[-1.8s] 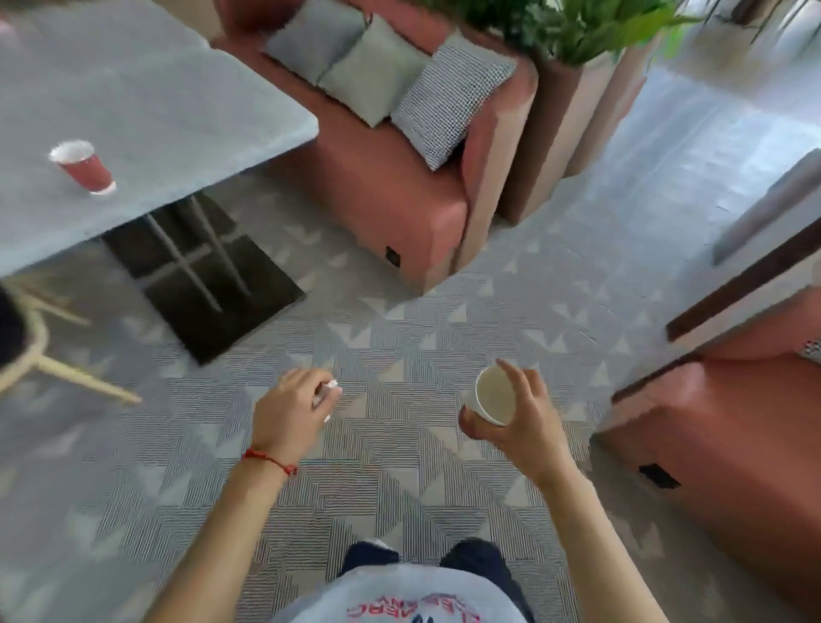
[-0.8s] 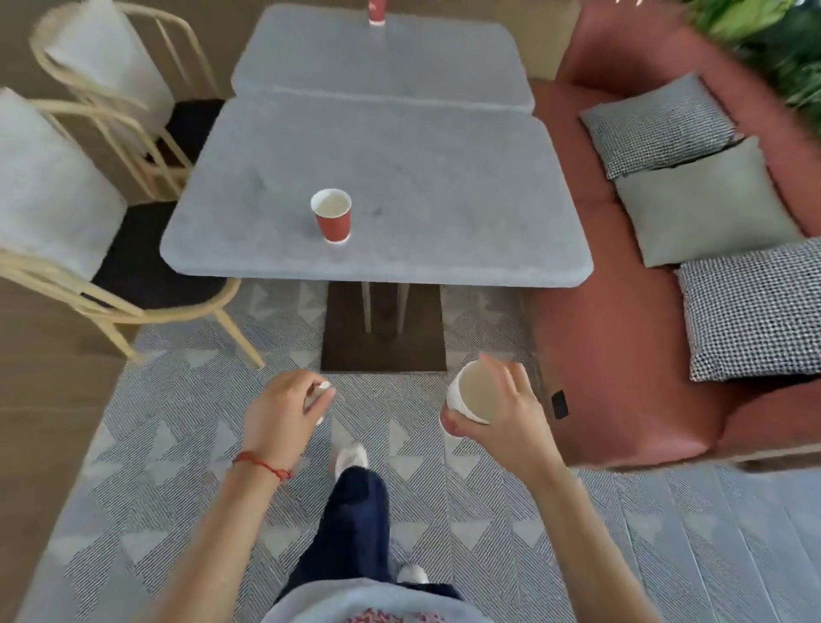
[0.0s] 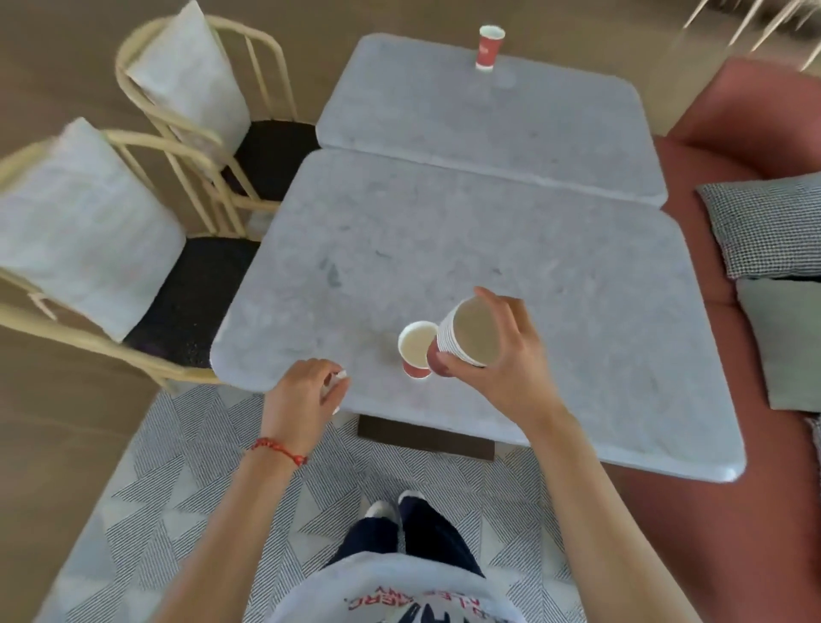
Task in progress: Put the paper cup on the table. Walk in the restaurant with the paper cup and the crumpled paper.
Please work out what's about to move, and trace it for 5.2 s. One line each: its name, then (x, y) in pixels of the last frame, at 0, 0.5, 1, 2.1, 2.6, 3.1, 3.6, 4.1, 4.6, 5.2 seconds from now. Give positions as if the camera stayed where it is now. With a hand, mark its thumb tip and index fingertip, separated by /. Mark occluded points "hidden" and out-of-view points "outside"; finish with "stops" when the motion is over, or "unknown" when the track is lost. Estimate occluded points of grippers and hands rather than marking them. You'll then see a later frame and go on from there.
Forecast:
stack of red paper cups: (467, 334) (422, 329) (408, 324) outside outside outside outside outside outside outside
crumpled white paper: (337, 380) (311, 386) (299, 396) outside outside outside outside outside outside outside
red paper cup: (417, 349) hidden hidden outside outside outside outside outside outside outside
left hand: (344, 382)/(339, 376) (320, 384)/(313, 381) (308, 386)/(297, 395) outside outside outside outside outside outside outside
right hand: (438, 358)/(473, 287) (406, 351)/(419, 292) (395, 344)/(403, 289) outside outside outside outside outside outside outside

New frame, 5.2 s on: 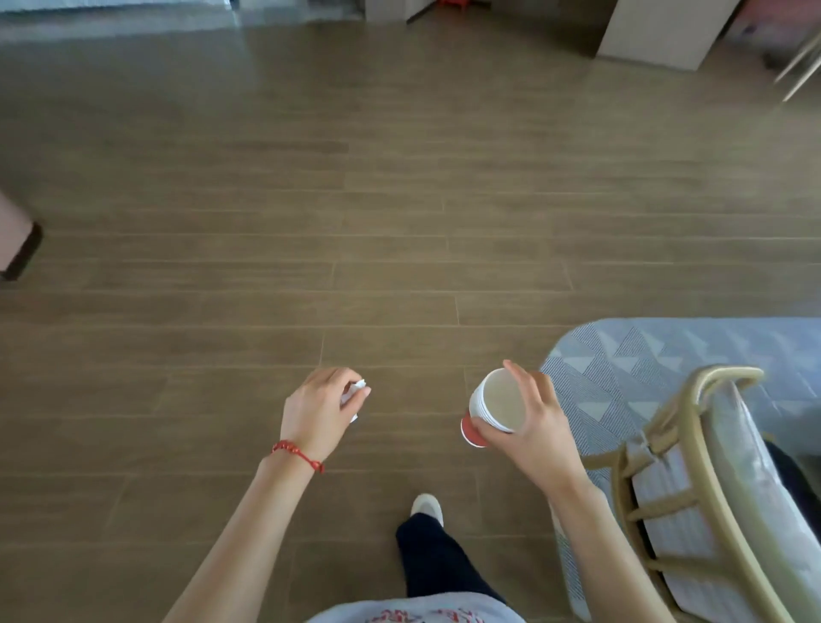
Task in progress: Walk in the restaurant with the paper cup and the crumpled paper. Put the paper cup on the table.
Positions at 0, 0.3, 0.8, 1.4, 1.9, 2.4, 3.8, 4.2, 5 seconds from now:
stack of red paper cups: (495, 403) (530, 302) (558, 204) (644, 166) (756, 154) outside outside outside outside
crumpled white paper: (354, 390) (408, 290) (471, 179) (573, 140) (686, 124) (782, 117) outside outside outside
red paper cup: (473, 432) (510, 323) (540, 216) (623, 172) (732, 158) outside outside outside outside
left hand: (361, 394)/(355, 390) (412, 294)/(409, 290) (477, 181)/(472, 179) (579, 141)/(575, 141) (697, 119)/(684, 129) (792, 113)/(779, 122) outside outside outside
right hand: (468, 420)/(503, 359) (507, 314)/(538, 268) (538, 210)/(572, 184) (624, 167)/(665, 153) (734, 153)/(783, 144) outside outside outside outside

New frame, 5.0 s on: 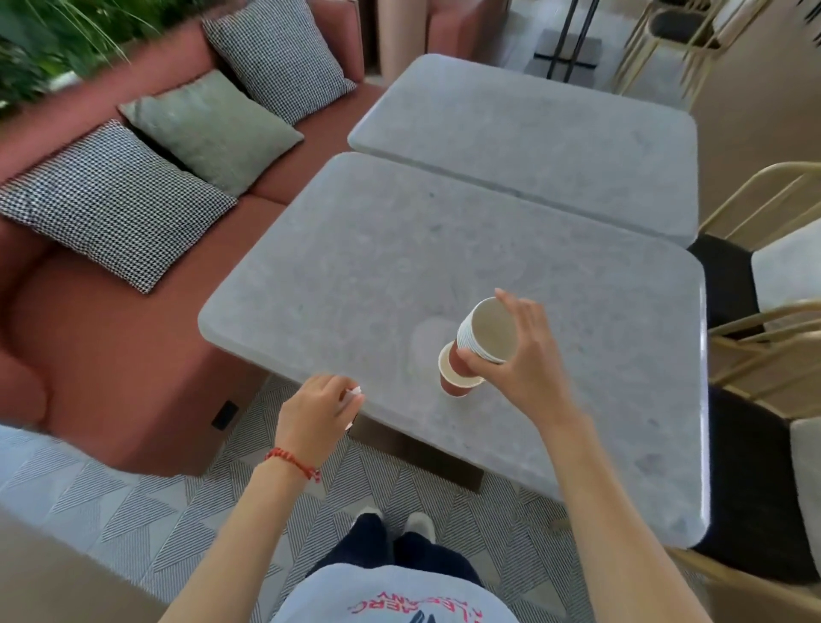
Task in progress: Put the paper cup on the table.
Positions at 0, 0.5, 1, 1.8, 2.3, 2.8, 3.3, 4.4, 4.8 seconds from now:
stack of red paper cups: (486, 331) (463, 347) (468, 347) outside outside outside outside hidden hidden
crumpled white paper: (351, 397) (349, 360) (376, 337) (639, 468) outside outside outside hidden hidden
red paper cup: (455, 376) hidden hidden (685, 612) outside outside outside hidden hidden
left hand: (358, 399)/(350, 397) (355, 365)/(348, 360) (384, 339)/(377, 335) (642, 478)/(634, 467) outside outside outside unknown
right hand: (460, 352)/(493, 287) (443, 362)/(470, 314) (446, 356)/(480, 312) (720, 618)/outside outside outside outside unknown

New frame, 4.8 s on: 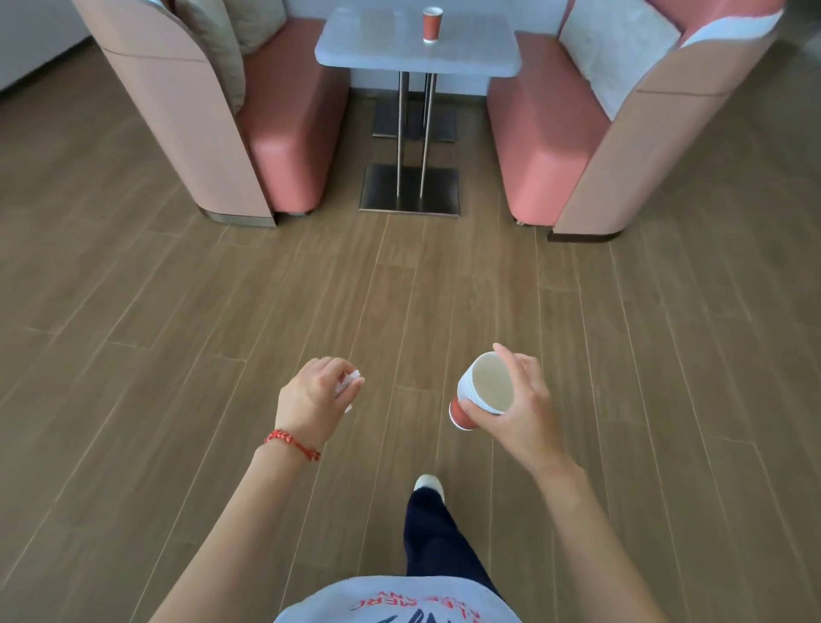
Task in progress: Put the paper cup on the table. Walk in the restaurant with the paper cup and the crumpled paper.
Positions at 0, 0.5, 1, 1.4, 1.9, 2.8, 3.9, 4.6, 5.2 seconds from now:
stack of red paper cups: (485, 385) (500, 213) (473, 102) (471, 56) (465, 5) outside outside (584, 37) (688, 86)
crumpled white paper: (349, 382) (395, 220) (391, 102) (400, 67) (405, 23) outside (421, 1) (544, 30) (673, 63)
red paper cup: (462, 414) (485, 233) (459, 116) (460, 68) (456, 16) outside hidden hidden hidden
red paper cup: (432, 24) (432, 24) (432, 24) (432, 24) (432, 24) (432, 24) (457, 28) (565, 67) (659, 116)
left hand: (357, 379)/(350, 383) (402, 219)/(395, 221) (398, 94)/(392, 109) (404, 64)/(400, 69) (407, 25)/(405, 22) outside/(391, 3) outside/(421, 4) (547, 32)/(545, 29) (676, 64)/(672, 63)
right hand: (459, 402)/(492, 344) (482, 224)/(504, 185) (459, 110)/(478, 82) (460, 65)/(475, 39) (456, 14)/outside outside (455, 5)/outside (569, 39)/(601, 28) (675, 84)/(715, 84)

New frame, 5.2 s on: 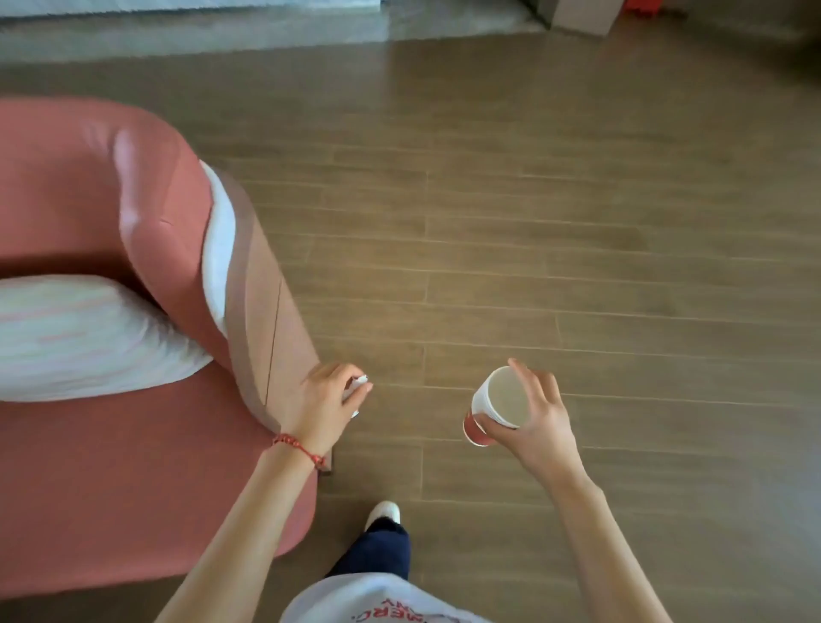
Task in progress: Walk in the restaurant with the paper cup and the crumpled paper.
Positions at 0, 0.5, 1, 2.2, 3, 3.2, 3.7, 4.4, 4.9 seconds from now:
stack of red paper cups: (499, 401) (577, 291) (674, 183) (759, 46) outside outside outside outside outside
crumpled white paper: (357, 385) (462, 261) (581, 163) (694, 38) outside outside outside outside outside
red paper cup: (477, 430) (548, 325) (640, 219) (731, 78) (767, 19) (770, 14) outside outside outside
left hand: (369, 383)/(356, 387) (471, 258)/(461, 264) (587, 163)/(580, 167) (699, 39)/(694, 40) outside outside outside outside outside
right hand: (475, 418)/(508, 356) (555, 298)/(594, 263) (654, 190)/(689, 160) (746, 50)/(770, 33) outside outside outside outside outside

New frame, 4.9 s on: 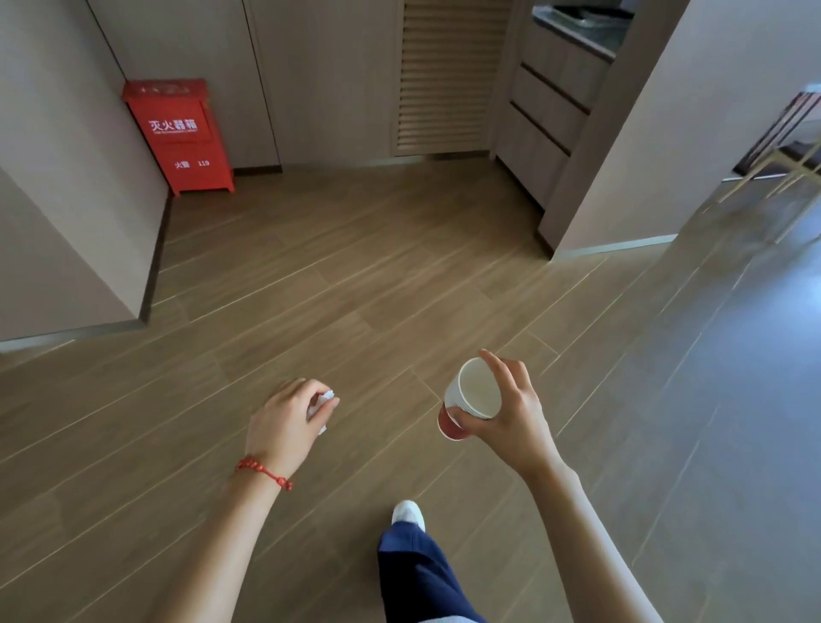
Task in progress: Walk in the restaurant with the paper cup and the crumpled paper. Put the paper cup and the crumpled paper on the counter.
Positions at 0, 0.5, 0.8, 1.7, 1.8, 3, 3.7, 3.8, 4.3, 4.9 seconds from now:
stack of red paper cups: (472, 393) (448, 215) (427, 153) (452, 69) (456, 66) (535, 33) (589, 15) (596, 11) (612, 12) (617, 14)
crumpled white paper: (322, 402) (354, 222) (352, 161) (401, 72) (408, 66) (505, 31) (570, 13) (576, 8) (590, 10) (593, 12)
red paper cup: (453, 424) (437, 234) (417, 167) (444, 77) (448, 74) (525, 38) (578, 21) (585, 17) (602, 18) (605, 21)
left hand: (329, 404)/(325, 402) (360, 221)/(355, 222) (356, 164)/(352, 159) (404, 76)/(403, 70) (413, 67)/(409, 66) (506, 33)/(506, 30) (572, 12)/(571, 14) (580, 6)/(577, 10) (593, 8)/(591, 12) (597, 8)/(594, 16)
right hand: (449, 411)/(476, 347) (434, 227)/(450, 191) (416, 162)/(431, 134) (444, 74)/(456, 57) (448, 71)/(460, 55) (526, 35)/(545, 26) (581, 17)/(602, 7) (589, 13)/(609, 2) (605, 13)/(624, 3) (608, 12)/(631, 11)

